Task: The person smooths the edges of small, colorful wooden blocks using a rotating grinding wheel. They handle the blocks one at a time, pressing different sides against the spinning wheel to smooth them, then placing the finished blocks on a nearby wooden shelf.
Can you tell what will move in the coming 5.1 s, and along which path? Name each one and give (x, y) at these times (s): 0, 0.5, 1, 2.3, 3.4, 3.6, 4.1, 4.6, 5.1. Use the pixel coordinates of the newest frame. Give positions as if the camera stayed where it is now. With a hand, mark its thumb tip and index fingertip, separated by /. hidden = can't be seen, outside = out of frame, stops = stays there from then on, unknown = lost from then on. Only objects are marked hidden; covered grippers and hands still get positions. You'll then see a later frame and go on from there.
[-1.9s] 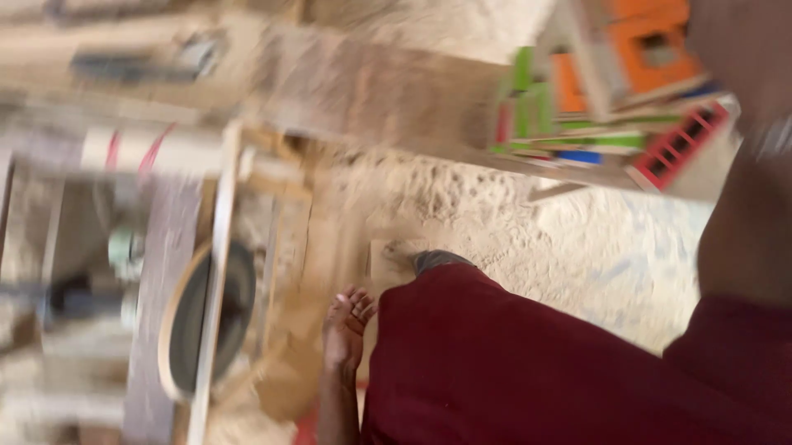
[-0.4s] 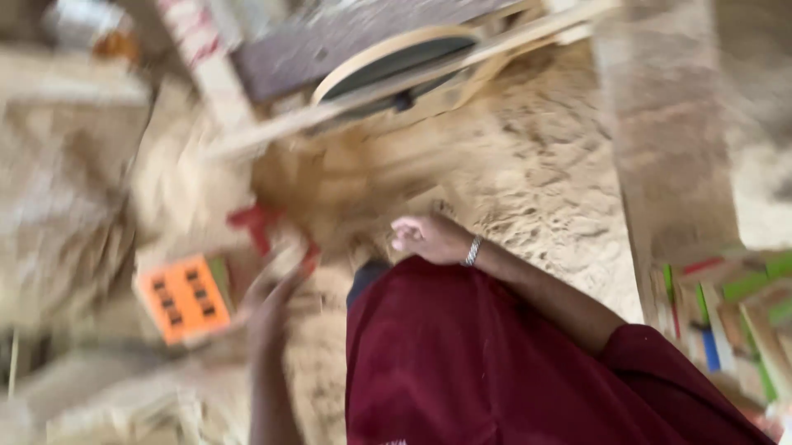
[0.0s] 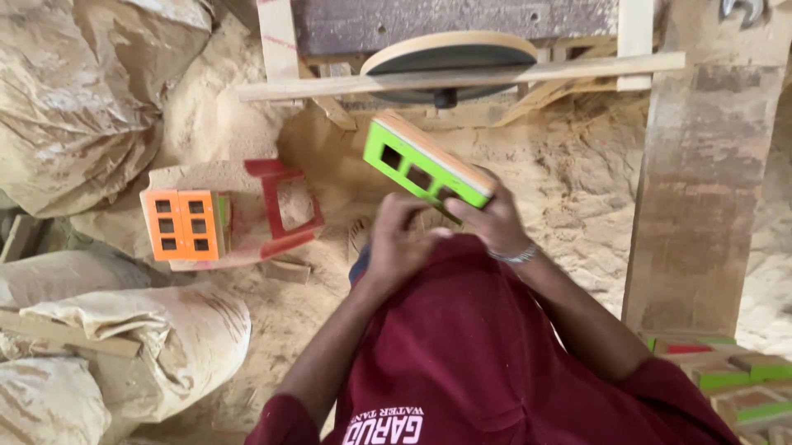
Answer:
green-faced wooden block with three square holes: (427, 167) (399, 119) (359, 93) (544, 84) (441, 172) (423, 165) (414, 128) (442, 114) (475, 106)
left hand: (435, 224)/(416, 200) (380, 131)/(379, 129) (346, 102)/(346, 104) (535, 88)/(522, 96) (423, 190)/(423, 154) (407, 156)/(415, 146) (398, 117)/(410, 122) (428, 102)/(432, 110) (460, 92)/(460, 100)
right hand: (447, 204)/(450, 173) (452, 122)/(435, 121) (406, 82)/(404, 110) (604, 71)/(578, 101) (439, 180)/(467, 141) (436, 152)/(433, 147) (428, 108)/(417, 142) (457, 96)/(443, 126) (494, 85)/(480, 104)

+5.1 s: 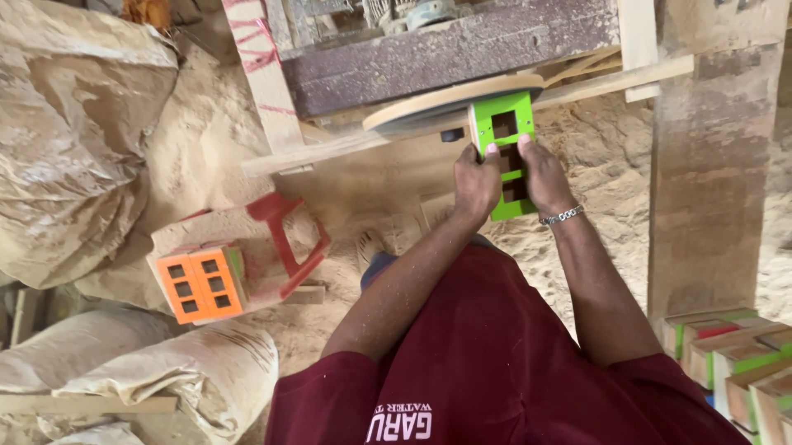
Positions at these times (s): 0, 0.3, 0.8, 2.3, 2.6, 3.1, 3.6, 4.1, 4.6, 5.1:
green-faced wooden block with three square holes: (505, 157) (525, 145) (415, 214) (492, 142) (515, 136) (558, 108) (603, 207) (522, 249) (513, 265) (516, 263)
left hand: (490, 149)/(486, 148) (513, 135)/(504, 137) (390, 215)/(387, 201) (473, 156)/(466, 146) (495, 151)/(489, 144) (536, 124)/(528, 119) (564, 231)/(559, 198) (489, 272)/(475, 217) (440, 274)/(441, 235) (497, 286)/(489, 245)
right hand: (527, 138)/(507, 149) (548, 129)/(525, 142) (469, 210)/(467, 186) (556, 127)/(538, 158) (584, 120)/(562, 147) (632, 93)/(606, 123) (694, 238)/(649, 188) (591, 286)/(584, 240) (570, 299)/(569, 256) (537, 272)/(540, 231)

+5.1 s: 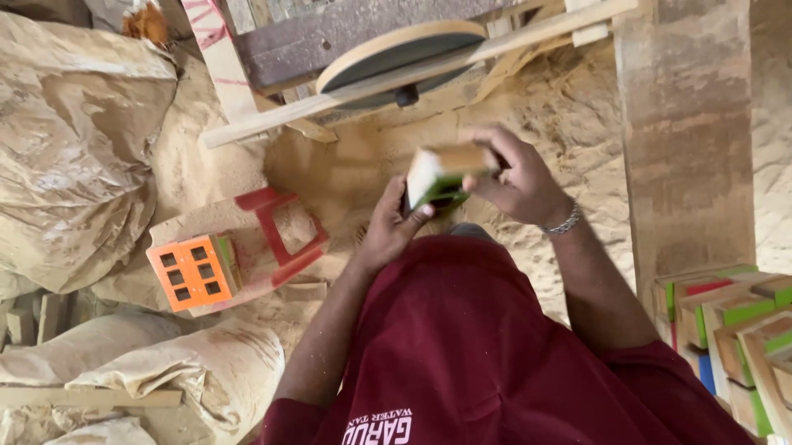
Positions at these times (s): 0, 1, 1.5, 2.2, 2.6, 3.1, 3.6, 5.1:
green-faced wooden block with three square holes: (445, 177) (383, 128) (422, 107) (451, 80) (467, 110) (397, 146) (353, 93) (466, 13)
left hand: (430, 205)/(420, 165) (366, 119)/(376, 126) (405, 103)/(413, 111) (435, 79)/(435, 88) (452, 120)/(428, 95) (425, 162)/(418, 145) (325, 107)/(341, 105) (451, 14)/(459, 25)
right hand: (463, 178)/(465, 139) (392, 100)/(402, 137) (432, 77)/(423, 104) (466, 53)/(456, 80) (473, 95)/(474, 85) (413, 156)/(432, 120) (398, 78)/(381, 81) outside/(497, 6)

